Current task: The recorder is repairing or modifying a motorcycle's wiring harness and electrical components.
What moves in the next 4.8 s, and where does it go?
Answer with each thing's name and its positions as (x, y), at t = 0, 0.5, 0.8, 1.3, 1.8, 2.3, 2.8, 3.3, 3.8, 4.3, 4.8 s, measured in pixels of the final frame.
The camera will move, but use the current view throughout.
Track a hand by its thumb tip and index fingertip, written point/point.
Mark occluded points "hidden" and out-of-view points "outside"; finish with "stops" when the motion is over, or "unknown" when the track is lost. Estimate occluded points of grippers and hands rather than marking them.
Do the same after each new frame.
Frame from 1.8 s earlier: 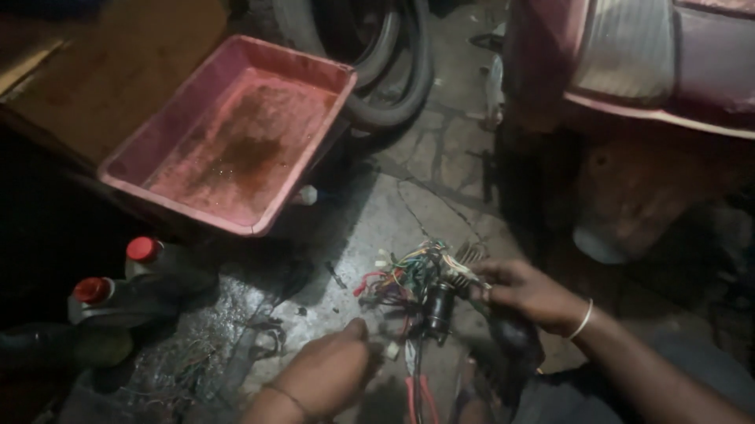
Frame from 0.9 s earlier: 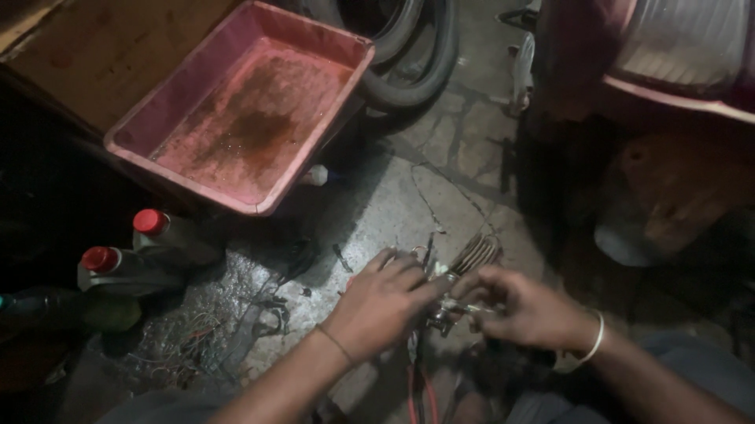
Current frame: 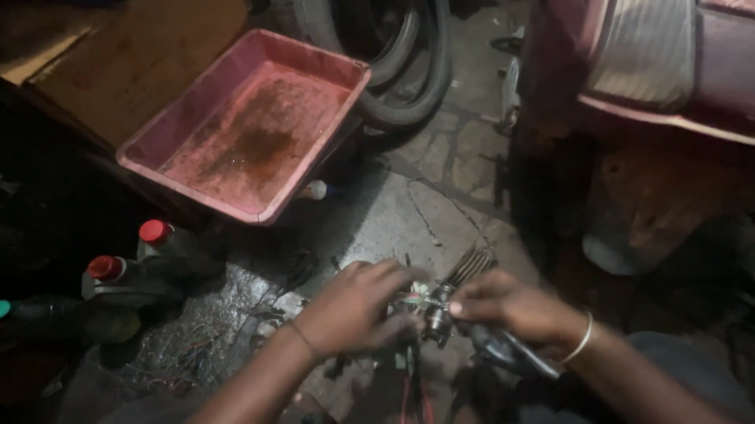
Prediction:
multicoloured wiring harness with black rubber boot: (431, 304) (427, 304) (424, 307) (438, 362) (429, 350) (427, 315) (430, 309) (429, 303) (420, 295) (418, 292) (423, 275)
left hand: (420, 327)/(426, 282) (419, 306)/(410, 297) (414, 297)/(405, 294) (429, 351)/(420, 356) (425, 327)/(419, 348) (410, 328)/(421, 310) (424, 313)/(417, 312) (424, 308)/(415, 312) (419, 306)/(415, 305) (419, 300)/(415, 302) (418, 286)/(419, 293)
right hand: (453, 309)/(452, 320) (450, 323)/(439, 306) (435, 315)/(437, 284) (456, 382)/(428, 361) (464, 378)/(456, 376) (461, 334)/(447, 308) (450, 328)/(454, 305) (447, 315)/(445, 293) (438, 309)/(446, 286) (439, 307)/(441, 291) (437, 288)/(439, 264)

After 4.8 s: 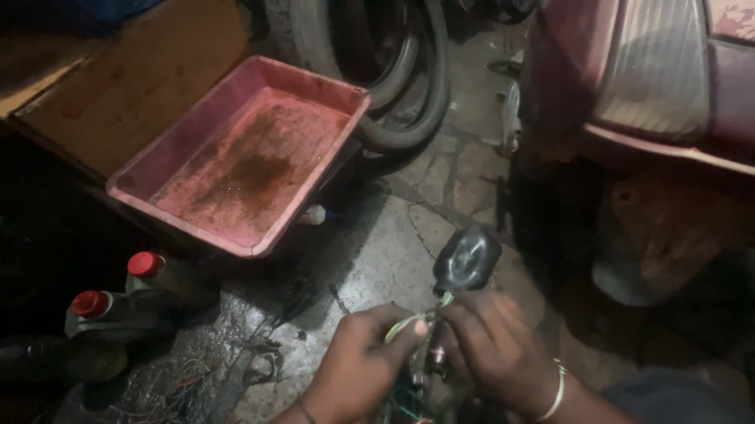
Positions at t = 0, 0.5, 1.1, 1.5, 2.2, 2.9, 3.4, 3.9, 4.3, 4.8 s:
multicoloured wiring harness with black rubber boot: (429, 318) (427, 316) (430, 313) (427, 319) (432, 320) (437, 322) (434, 331) (421, 301) (441, 404) (443, 393)
left hand: (424, 331)/(424, 336) (427, 317)/(422, 320) (427, 317)/(420, 323) (425, 317)/(423, 326) (407, 336)/(418, 344) (407, 356)/(411, 331) (410, 367)/(410, 350) (410, 311)/(398, 317) outside outside/(425, 410)
right hand: (443, 332)/(446, 307) (440, 321)/(450, 313) (443, 330)/(443, 308) (436, 338)/(444, 315) (443, 337)/(444, 322) (465, 338)/(440, 322) (440, 327)/(444, 337) (451, 329)/(444, 328) (435, 302)/(431, 306) (462, 399)/(426, 355)

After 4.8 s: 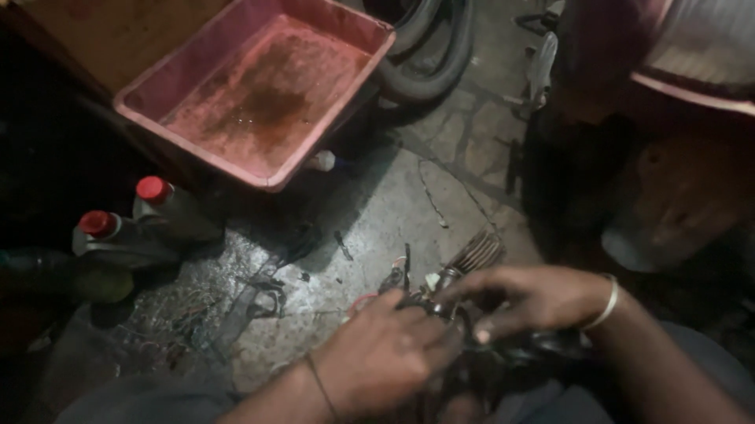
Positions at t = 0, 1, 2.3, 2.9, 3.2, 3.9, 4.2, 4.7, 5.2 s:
multicoloured wiring harness with black rubber boot: (460, 330) (427, 322) (411, 302) (412, 321) (416, 296) (413, 264) (429, 274) (439, 274) (434, 282)
left hand: (429, 365)/(442, 343) (413, 330)/(396, 330) (395, 319)/(401, 303) (387, 338)/(398, 321) (410, 293)/(405, 288) (399, 265)/(404, 274) (412, 273)/(419, 287) (435, 288)/(429, 271) (424, 288)/(424, 276)
right hand: (477, 337)/(443, 296) (504, 306)/(494, 307) (522, 240)/(533, 186) (437, 343)/(424, 323) (443, 302)/(450, 284) (448, 331)/(445, 308) (444, 282)/(422, 263) (450, 274)/(442, 280) (443, 275)/(432, 283)

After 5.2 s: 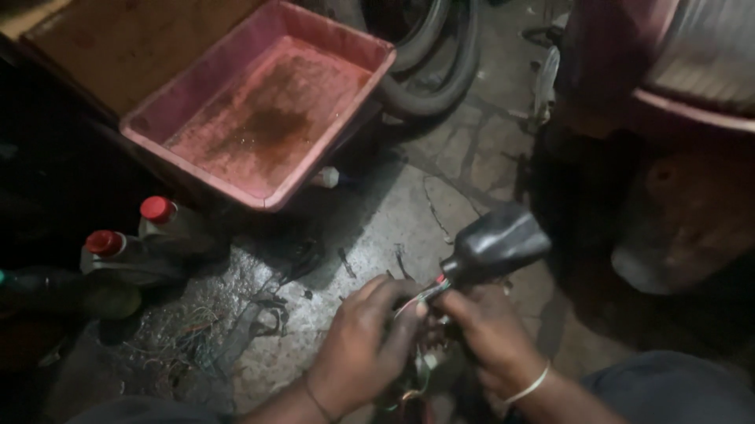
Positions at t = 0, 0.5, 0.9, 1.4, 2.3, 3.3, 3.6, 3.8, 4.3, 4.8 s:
multicoloured wiring harness with black rubber boot: (429, 299) (425, 303) (431, 310) (425, 323) (423, 333) (422, 339) (427, 358) (433, 375) (432, 345) (432, 350)
left hand: (417, 307)/(418, 294) (415, 316)/(414, 305) (422, 314)/(414, 316) (423, 324)/(411, 327) (424, 324)/(409, 326) (426, 335)/(409, 339) (423, 370)/(418, 360) (419, 391)/(426, 383) (421, 341)/(419, 339) (434, 365)/(425, 346)
right hand: (439, 291)/(428, 299) (468, 327)/(451, 293) (458, 342)/(440, 308) (456, 331)/(457, 319) (447, 344)/(453, 332) (442, 356)/(430, 327) (447, 358)/(445, 339) (448, 374)/(430, 363) (445, 370)/(431, 350) (462, 364)/(447, 362)

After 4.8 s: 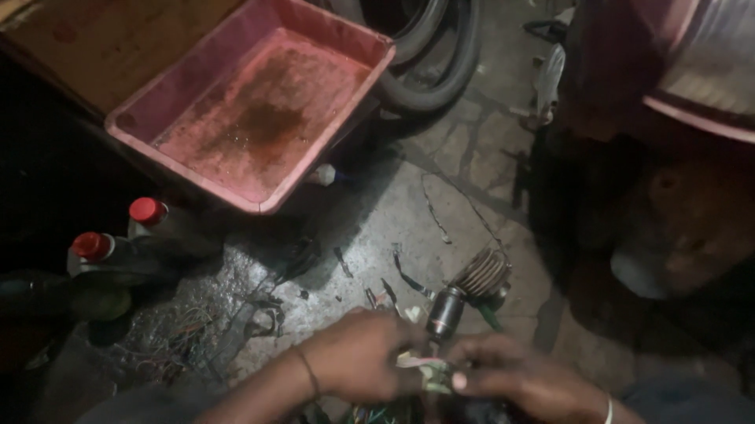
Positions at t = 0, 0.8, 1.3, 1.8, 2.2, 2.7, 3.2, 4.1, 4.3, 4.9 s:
multicoloured wiring harness with black rubber boot: (427, 367) (460, 378) (422, 391) (415, 374) (429, 381) (425, 347) (436, 350) (417, 326) (429, 329) (433, 328)
left hand: (427, 387)/(420, 365) (443, 395)/(446, 376) (436, 347)/(427, 326) (428, 337)/(422, 332) (413, 385)/(426, 354) (428, 393)/(419, 358) (441, 393)/(440, 372) (424, 293)/(423, 263) (429, 293)/(433, 255) (423, 350)/(428, 327)
right hand: (458, 383)/(443, 378) (483, 392)/(442, 369) (452, 415)/(442, 385) (460, 400)/(446, 357) (452, 394)/(443, 381) (458, 372)/(442, 364) (450, 380)/(444, 366) (452, 346)/(457, 326) stops

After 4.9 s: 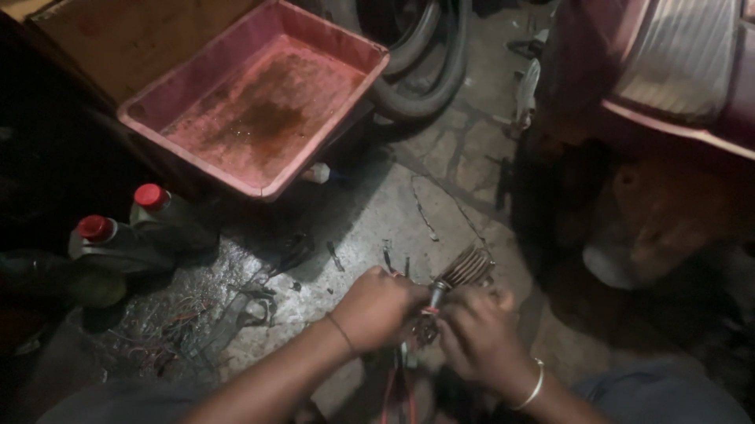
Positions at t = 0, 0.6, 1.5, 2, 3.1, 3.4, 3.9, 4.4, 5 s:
multicoloured wiring harness with black rubber boot: (425, 312) (392, 274) (408, 336) (406, 332) (390, 333) (391, 337) (393, 326) (395, 312) (391, 306)
left hand: (415, 332)/(420, 311) (377, 276)/(381, 264) (400, 281)/(414, 297) (426, 293)/(435, 315) (368, 319)/(363, 315) (369, 323)/(374, 328) (387, 335)/(378, 306) (390, 320)/(370, 321) (399, 317)/(400, 306)
right hand: (443, 328)/(442, 312) (536, 257)/(548, 225) (469, 356)/(453, 325) (418, 341)/(423, 322) (414, 315)/(411, 317) (415, 295)/(416, 296) (406, 343)/(404, 344) (411, 328)/(404, 320) (401, 309)/(411, 300)

